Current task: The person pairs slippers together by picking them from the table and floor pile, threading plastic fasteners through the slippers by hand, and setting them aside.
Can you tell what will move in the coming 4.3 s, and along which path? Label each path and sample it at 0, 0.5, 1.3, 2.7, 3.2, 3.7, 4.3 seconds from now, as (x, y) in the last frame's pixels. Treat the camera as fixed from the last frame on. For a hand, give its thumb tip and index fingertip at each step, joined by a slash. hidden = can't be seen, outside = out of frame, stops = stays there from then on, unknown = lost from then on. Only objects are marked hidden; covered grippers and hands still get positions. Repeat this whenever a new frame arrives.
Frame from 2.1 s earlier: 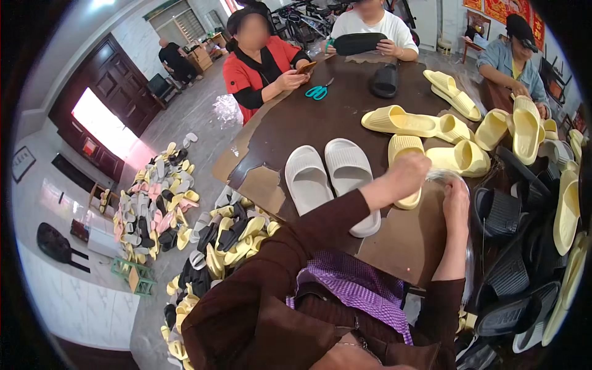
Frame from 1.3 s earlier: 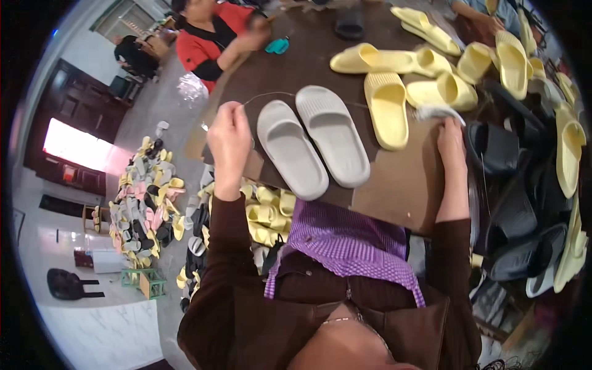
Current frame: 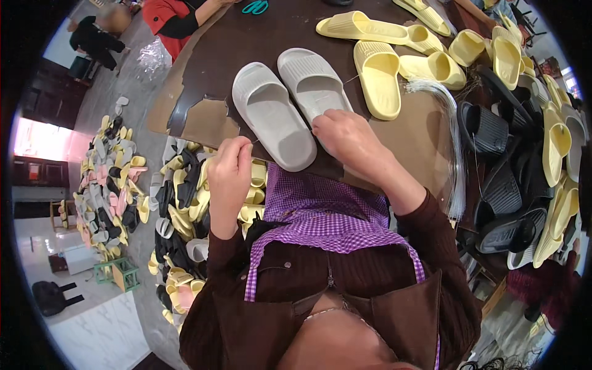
grey slipper: (273, 116) (273, 116) (273, 116) (273, 116) (250, 103) (254, 107) (262, 103)
thin plastic fastener: (287, 136) (315, 149) (315, 157) (313, 80) (311, 78) (304, 71) (279, 77)
left hand: (247, 147)/(246, 143) (306, 160)/(307, 151) (302, 176)/(301, 170) (297, 100)/(293, 102) (298, 101)/(293, 101) (293, 103)/(289, 99) (291, 104)/(289, 99)
right hand: (319, 133)/(321, 129) (325, 153)/(328, 150) (331, 148)/(329, 143) (331, 63)/(332, 63) (320, 47)/(327, 49) (304, 42)/(308, 41) (263, 68)/(263, 66)

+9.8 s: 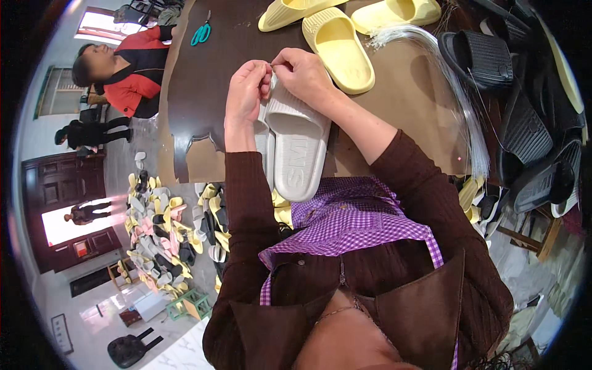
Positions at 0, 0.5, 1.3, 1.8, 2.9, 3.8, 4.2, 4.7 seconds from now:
grey slipper: (264, 143) (264, 143) (264, 143) (264, 143) (262, 77) hidden hidden hidden
grey slipper: (299, 137) (299, 137) (299, 137) (299, 137) (334, 51) hidden hidden hidden
left hand: (263, 63)/(269, 69) (269, 63)/(275, 68) (216, 149)/(211, 144) (253, 185)/(256, 180) (302, 148)/(295, 141) (286, 139)/(286, 135) (114, 251)/(67, 179) unknown
right hand: (279, 64)/(278, 63) (280, 63)/(279, 64) (293, 34)/(285, 28) (338, 175)/(334, 156) (343, 106)/(332, 88) unknown

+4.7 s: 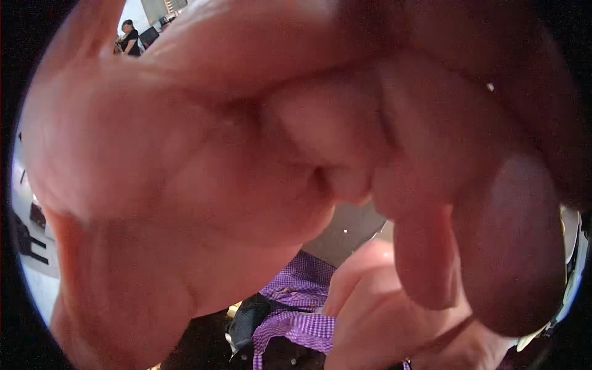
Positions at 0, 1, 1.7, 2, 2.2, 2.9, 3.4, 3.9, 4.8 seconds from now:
yellow slipper: hidden hidden (243, 246) (243, 246) (242, 242) (190, 232) (289, 217) (311, 216) (259, 189)
yellow slipper: hidden hidden (227, 240) (227, 240) (226, 239) (180, 202) (337, 187) (370, 203) (399, 201)
left hand: (316, 161)/outside (136, 240)/(146, 191) (253, 258)/(256, 260) (253, 248)/(256, 251) (246, 247)/(251, 249) (187, 256)/(187, 251) (242, 234)/(246, 208) (269, 224)/(273, 209) (199, 177)/(205, 169)
right hand: outside (484, 290)/(489, 273) (317, 250)/(303, 228) (326, 256)/(314, 237) (325, 256)/(312, 240) (305, 240)/(294, 216) (377, 201)/(374, 184) (398, 206)/(395, 204) (452, 202)/(450, 196)

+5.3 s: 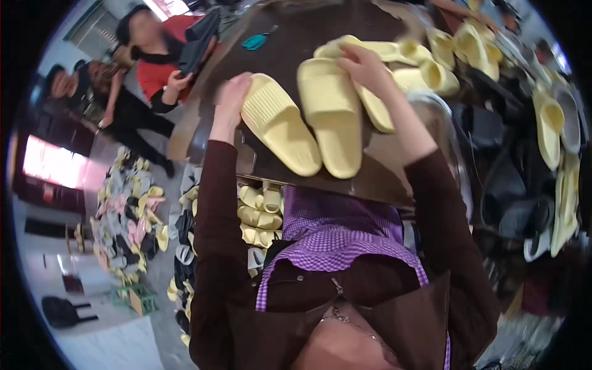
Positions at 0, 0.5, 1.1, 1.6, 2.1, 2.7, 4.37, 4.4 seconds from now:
thin plastic fastener: hidden hidden hidden hidden (415, 97) (396, 83) (310, 123) (310, 122)
left hand: (247, 80)/(250, 76) (269, 126)/(268, 117) (301, 145)/(300, 134) (402, 106)/(397, 98) (409, 102)/(405, 100) (381, 75)/(379, 72) (286, 123)/(283, 123) (284, 123)/(282, 124)
right hand: (339, 60)/(341, 51) (393, 143)/(393, 138) (412, 104)/(410, 97) (413, 100)/(411, 93) (414, 102)/(413, 96) (425, 100)/(424, 97) (356, 152)/(347, 158) (357, 154)/(348, 160)

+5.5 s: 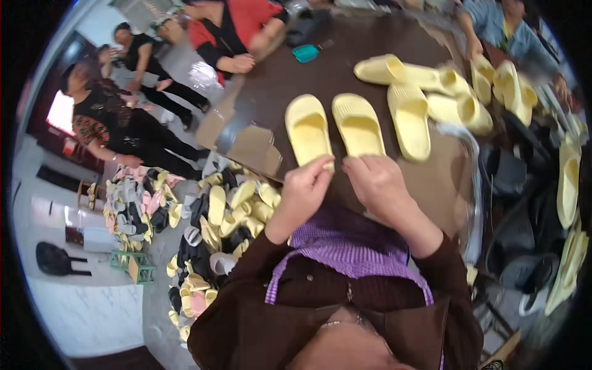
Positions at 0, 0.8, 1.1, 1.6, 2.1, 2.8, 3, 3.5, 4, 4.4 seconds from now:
thin plastic fastener: (339, 164) (333, 181) (334, 176) (338, 190) (340, 197) (340, 134) (342, 130) (340, 128) (337, 129) (334, 121)
left hand: (327, 171)/(330, 158) (316, 194)/(314, 192) (316, 195)/(315, 193) (320, 204)/(318, 201) (322, 207)/(321, 205) (332, 137)/(325, 143) (332, 133)/(327, 136) (329, 127)/(326, 128) stops
right hand: (353, 171)/(354, 167) (363, 178)/(360, 170) (358, 178)/(357, 173) (359, 182)/(360, 179) (363, 191)/(364, 189) (359, 129)/(359, 131) (360, 125)/(358, 120) (365, 96)/(373, 96) (343, 91)/(342, 90) (331, 103)/(329, 102)

